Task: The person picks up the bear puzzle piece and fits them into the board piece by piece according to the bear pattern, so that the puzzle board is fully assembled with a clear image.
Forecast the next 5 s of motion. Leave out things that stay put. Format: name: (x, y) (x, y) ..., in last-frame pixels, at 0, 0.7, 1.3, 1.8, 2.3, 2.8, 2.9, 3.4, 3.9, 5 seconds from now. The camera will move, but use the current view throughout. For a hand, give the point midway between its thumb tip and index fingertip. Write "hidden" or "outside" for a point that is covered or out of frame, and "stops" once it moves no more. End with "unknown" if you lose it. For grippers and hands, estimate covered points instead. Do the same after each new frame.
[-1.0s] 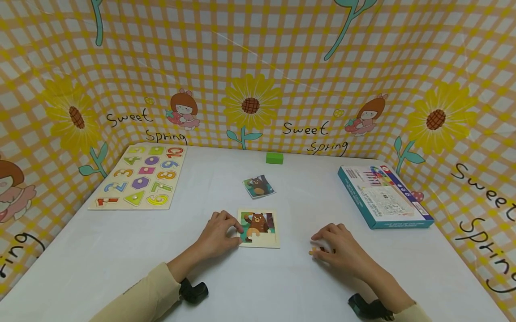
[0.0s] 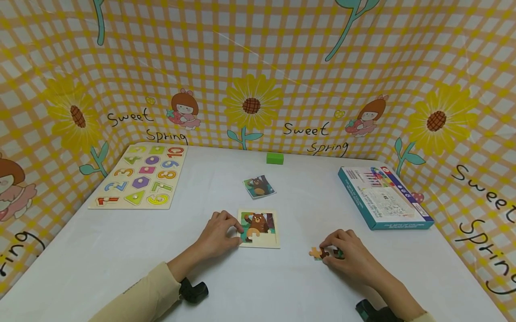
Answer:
orange and brown puzzle piece: (319, 253) (314, 250) (291, 240) (274, 237) (264, 236) (259, 236) stops
left hand: (256, 236) (256, 236) (255, 235) (255, 235) (256, 236) (256, 235) (256, 235) (256, 236) (261, 235) (267, 236)
right hand: (334, 252) (330, 249) (308, 240) (291, 237) (282, 236) (276, 237) stops

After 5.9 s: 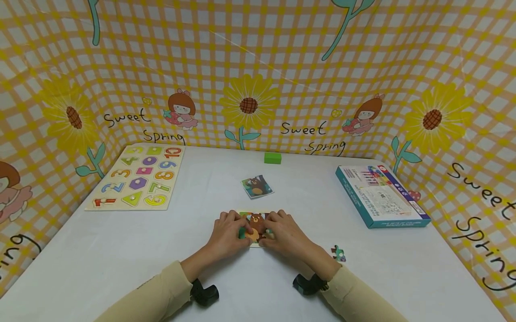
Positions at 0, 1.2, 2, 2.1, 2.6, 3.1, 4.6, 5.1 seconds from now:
teal green puzzle piece: (339, 254) (339, 254) (339, 253) (339, 253) (338, 253) (328, 251) (272, 237) (271, 237)
right hand: (274, 237) (335, 244) (352, 254) (352, 255) (352, 255) (344, 251) (287, 239) (286, 238)

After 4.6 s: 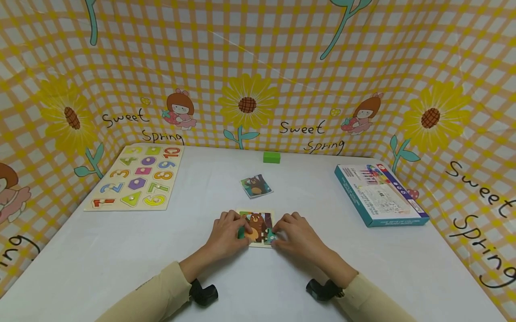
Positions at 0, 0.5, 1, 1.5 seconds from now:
left hand: (263, 235) (264, 236) (274, 235) (276, 236)

